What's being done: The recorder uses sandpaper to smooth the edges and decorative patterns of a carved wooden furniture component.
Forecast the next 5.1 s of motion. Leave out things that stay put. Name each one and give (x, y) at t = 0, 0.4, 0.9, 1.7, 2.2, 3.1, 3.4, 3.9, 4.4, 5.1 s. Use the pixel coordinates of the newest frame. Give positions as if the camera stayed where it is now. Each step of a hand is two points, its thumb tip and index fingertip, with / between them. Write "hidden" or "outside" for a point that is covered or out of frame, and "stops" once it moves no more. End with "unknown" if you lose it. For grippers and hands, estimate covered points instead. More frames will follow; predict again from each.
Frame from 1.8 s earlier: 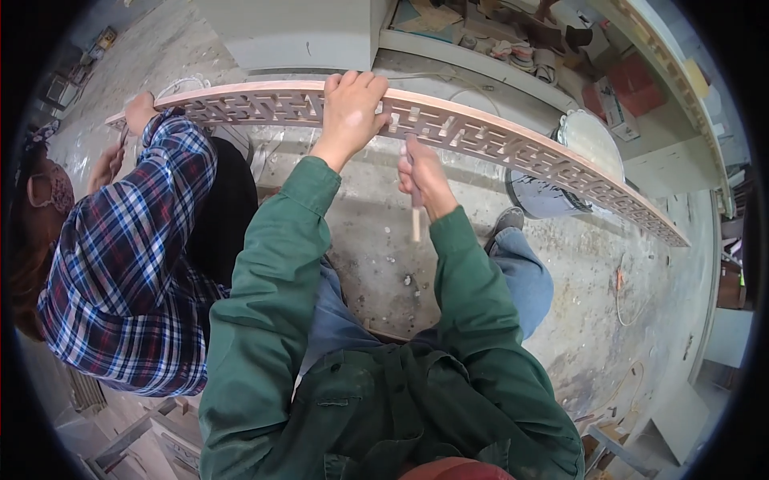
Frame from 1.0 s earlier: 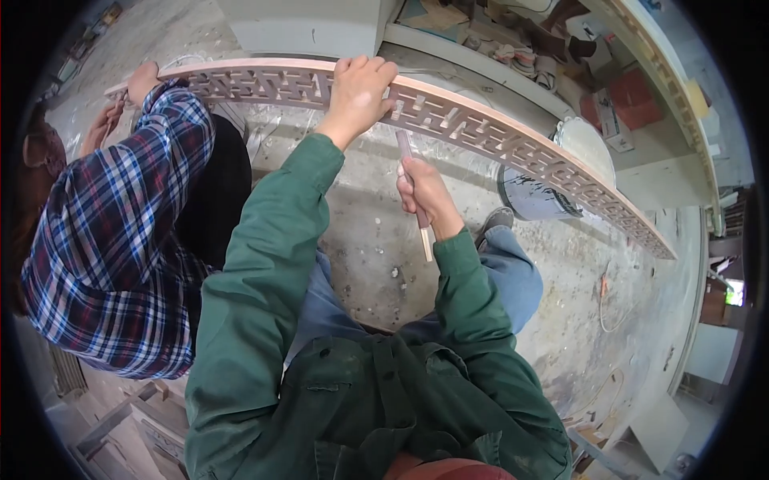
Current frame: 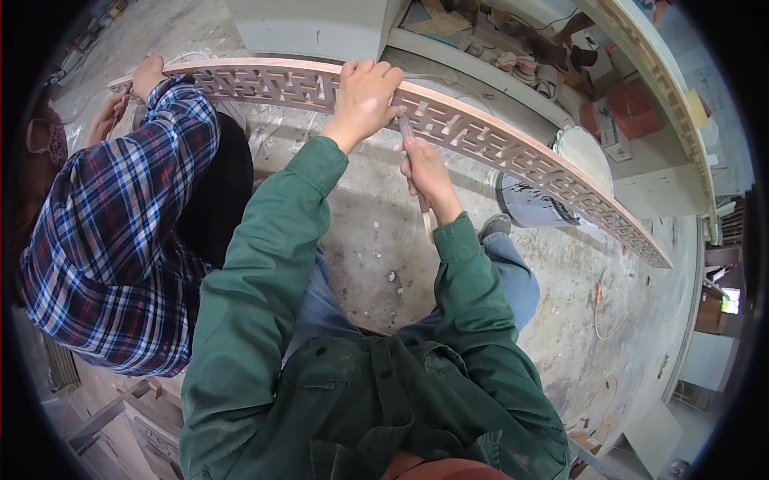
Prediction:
sandpaper-wrapped wooden stick: (416, 175) (432, 163) (427, 159) (425, 153) (420, 162) (384, 151) (385, 155) (385, 144) (386, 151) (387, 151)
left hand: (396, 105)/(396, 86) (395, 106)/(396, 83) (398, 106)/(400, 82) (390, 92)/(392, 83) (393, 92)/(394, 81) (386, 88)/(393, 67) (382, 89)/(389, 69) (385, 88)/(393, 68) (384, 95)/(391, 74) (383, 95)/(391, 73)
right hand: (409, 139)/(400, 150) (427, 160)/(428, 134) (423, 159)/(422, 123) (422, 151)/(419, 113) (415, 161)/(412, 122) (389, 121)/(394, 110) (386, 126)/(389, 114) (387, 120)/(391, 111) (388, 124)/(390, 115) (388, 131)/(388, 125)

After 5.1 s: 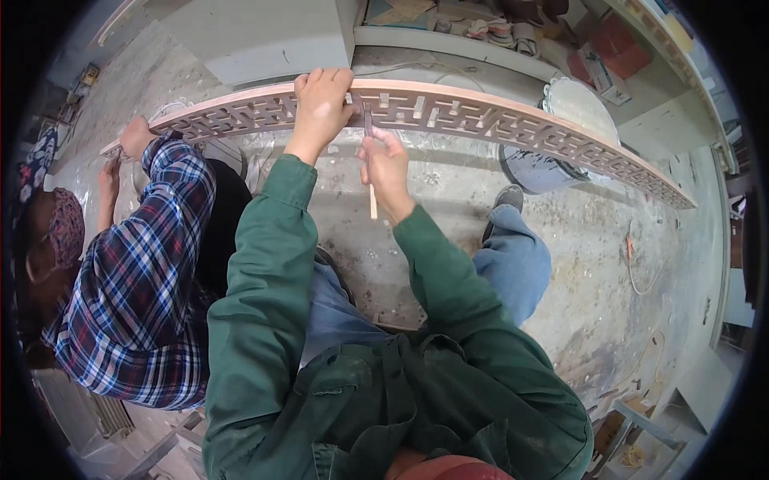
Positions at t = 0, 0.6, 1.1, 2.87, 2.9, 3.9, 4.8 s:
sandpaper-wrapped wooden stick: (370, 160) (370, 157) (373, 159) (366, 173) (367, 175) (370, 153) (378, 159)
right hand: (366, 141)/(365, 134) (368, 136)/(368, 135) (370, 140)/(360, 146) (360, 145)/(352, 154) (362, 146)/(355, 154) (360, 129)/(356, 136) (365, 134)/(362, 138)

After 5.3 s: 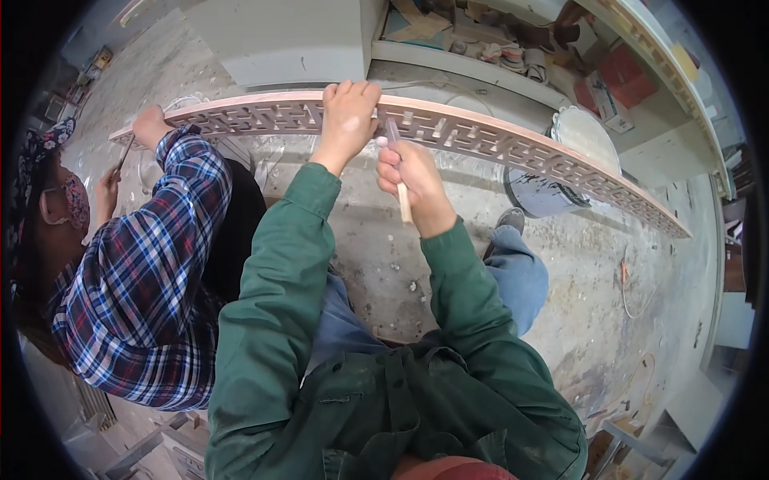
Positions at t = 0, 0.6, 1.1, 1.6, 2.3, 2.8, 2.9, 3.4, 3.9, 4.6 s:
sandpaper-wrapped wooden stick: (399, 168) (394, 181) (390, 180) (390, 165) (395, 166) (393, 175) (394, 183) (392, 177) (388, 166) (390, 172)
right hand: (390, 145)/(379, 145) (387, 154)/(383, 159) (383, 156)/(377, 160) (380, 147)/(388, 146) (385, 150)/(390, 152) (384, 161)/(390, 159) (385, 174)/(391, 172) (383, 155)/(385, 158) (381, 146)/(381, 152) (383, 159)/(384, 164)

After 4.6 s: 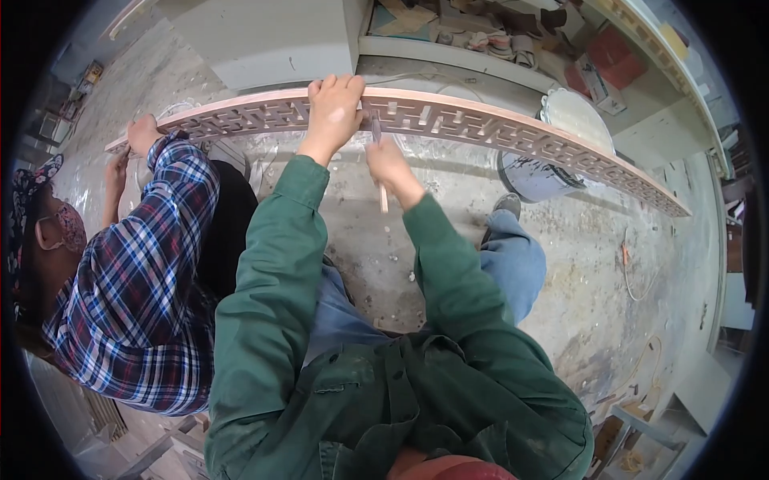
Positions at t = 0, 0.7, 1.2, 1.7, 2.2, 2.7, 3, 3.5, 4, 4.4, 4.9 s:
sandpaper-wrapped wooden stick: (380, 162) (410, 227) (415, 220) (413, 168) (358, 158) (330, 139) (340, 148) (365, 182) (380, 180) (381, 181) (369, 178)
left hand: (362, 115)/(362, 94) (374, 111)/(363, 88) (376, 112)/(366, 83) (382, 119)/(363, 101) (350, 141)/(375, 145) (322, 116)/(344, 119) (343, 139)/(360, 140) (364, 159)/(377, 160) (375, 159)/(390, 163) (373, 155)/(391, 163) (374, 138)/(386, 154)
right hand: (371, 149)/(373, 155) (399, 220)/(401, 223) (408, 217)/(404, 216) (400, 162)/(401, 162) (373, 202)/(373, 171) (425, 150)/(420, 118) (433, 144)/(430, 124) (438, 93)/(451, 103) stops

